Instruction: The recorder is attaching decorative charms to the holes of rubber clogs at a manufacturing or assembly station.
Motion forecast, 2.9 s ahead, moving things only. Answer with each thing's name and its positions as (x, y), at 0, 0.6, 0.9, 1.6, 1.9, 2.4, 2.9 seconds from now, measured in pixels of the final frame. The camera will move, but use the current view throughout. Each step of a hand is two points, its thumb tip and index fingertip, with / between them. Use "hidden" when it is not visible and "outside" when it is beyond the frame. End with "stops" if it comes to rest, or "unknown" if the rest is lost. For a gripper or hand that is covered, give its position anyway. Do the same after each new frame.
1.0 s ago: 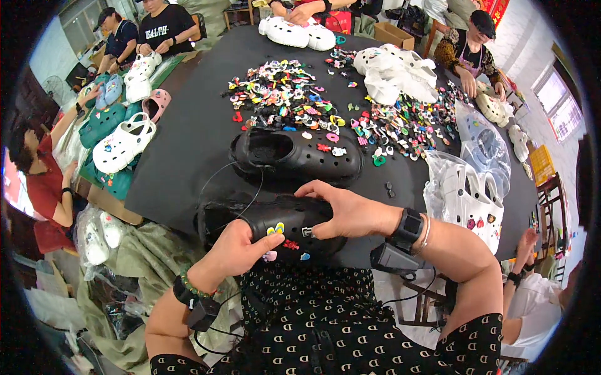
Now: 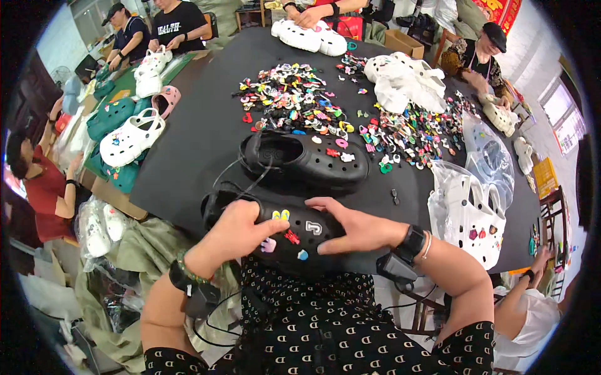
black clog with J and flip-flop charms: (274, 231) (257, 208) (262, 208) stops
small dark shoe charm: hidden hidden hidden hidden hidden (337, 172) (326, 176)
left hand: (280, 225)/(273, 224) (275, 185)/(255, 169) (309, 158)/(291, 150) (309, 175)/(294, 172) (305, 173)/(296, 172) (300, 177)/(306, 173) (304, 174)/(300, 174)
right hand: (323, 252)/(310, 202) (334, 238)/(323, 213) (381, 204)/(382, 198) (367, 166)/(371, 153) (377, 155)/(376, 148) (343, 181)/(338, 170) (334, 179)/(333, 174)

